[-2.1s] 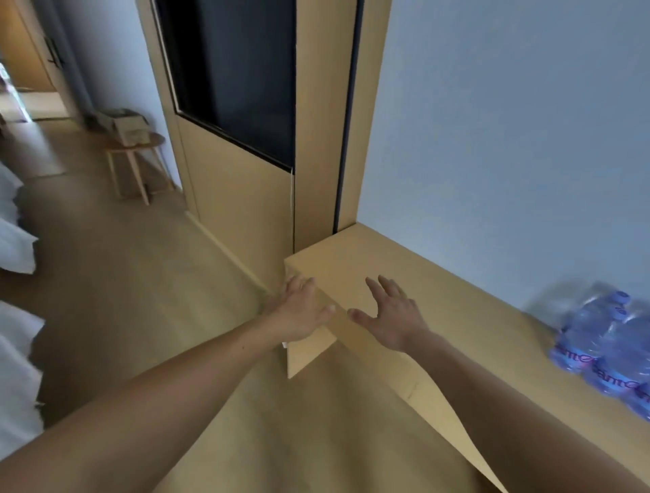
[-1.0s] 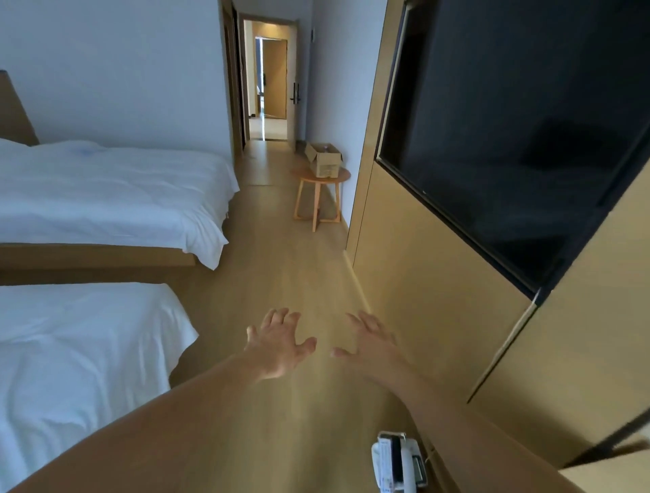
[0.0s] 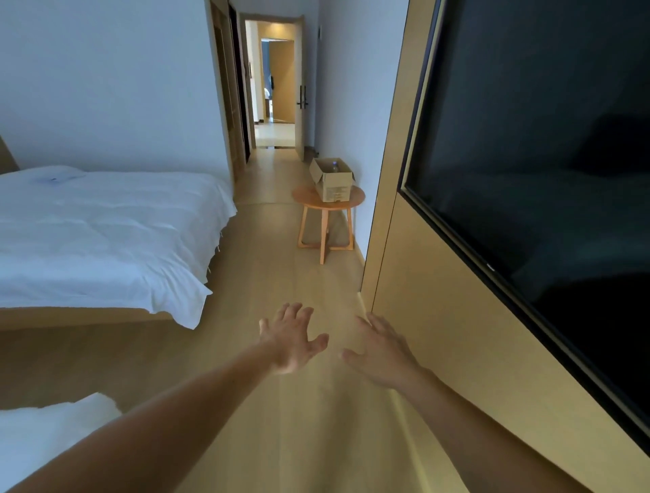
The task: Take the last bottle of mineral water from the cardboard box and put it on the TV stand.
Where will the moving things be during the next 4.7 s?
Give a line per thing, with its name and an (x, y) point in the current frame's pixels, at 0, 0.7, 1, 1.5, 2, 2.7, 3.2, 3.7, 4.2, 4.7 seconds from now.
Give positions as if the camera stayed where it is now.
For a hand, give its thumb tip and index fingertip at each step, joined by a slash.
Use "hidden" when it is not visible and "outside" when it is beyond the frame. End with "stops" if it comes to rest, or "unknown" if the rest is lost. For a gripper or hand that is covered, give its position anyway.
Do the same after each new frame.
clear water bottle with purple cap: (335, 167) (335, 167) (335, 167) (335, 167) (335, 167) (335, 167) (335, 167) (335, 167) (332, 167) (327, 137)
left hand: (326, 332)/(309, 304) (311, 224)/(301, 214) (319, 200)/(310, 192) (321, 178)/(312, 173) (315, 159)/(308, 156) (322, 146)/(317, 144) (323, 148)/(319, 148) (326, 156)/(322, 155) (323, 157)/(319, 155) (328, 139)/(326, 142)
right hand: (340, 348)/(356, 312) (322, 234)/(333, 221) (328, 207)/(336, 197) (326, 182)/(332, 176) (319, 165)/(325, 161) (326, 151)/(332, 149) (328, 154)/(335, 153) (330, 166)/(334, 164) (328, 167)/(330, 165) (326, 128)/(327, 130)

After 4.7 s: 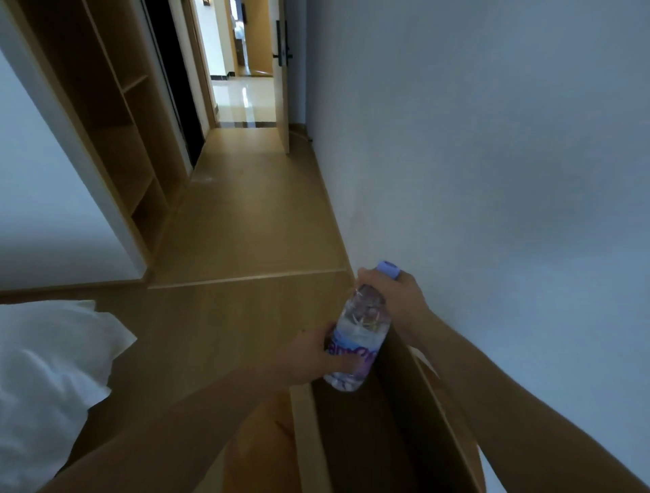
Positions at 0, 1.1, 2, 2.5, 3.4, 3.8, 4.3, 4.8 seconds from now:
clear water bottle with purple cap: (361, 328) outside hidden hidden hidden hidden hidden hidden
left hand: (370, 363)/(357, 334) outside unknown
right hand: (358, 274)/(360, 285) outside unknown

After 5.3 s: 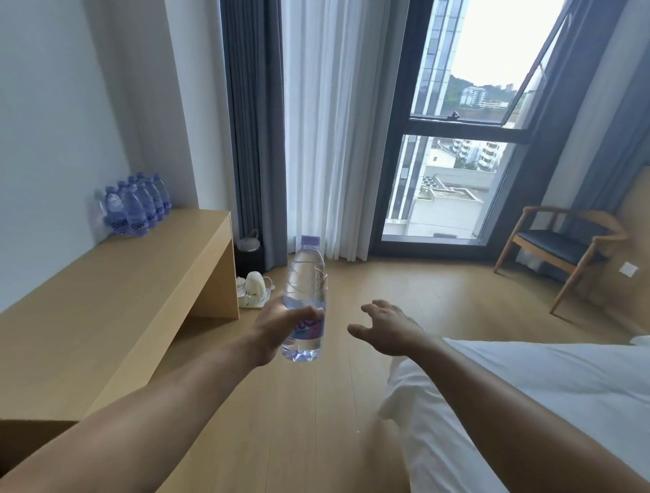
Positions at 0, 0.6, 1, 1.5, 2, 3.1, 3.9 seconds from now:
clear water bottle with purple cap: (305, 300) (294, 223) (291, 197) (258, 178) (223, 174) (168, 199) (165, 203)
left hand: (321, 312)/(315, 301) (303, 230)/(302, 231) (302, 200)/(294, 204) (267, 176)/(260, 182) (231, 176)/(227, 177) (178, 205)/(172, 207) (174, 209)/(166, 212)
right hand: (348, 325)/(363, 304) (319, 244)/(330, 236) (314, 206)/(320, 201) (276, 182)/(282, 181) (229, 160)/(228, 164) (160, 186)/(162, 190) (159, 192)/(162, 192)

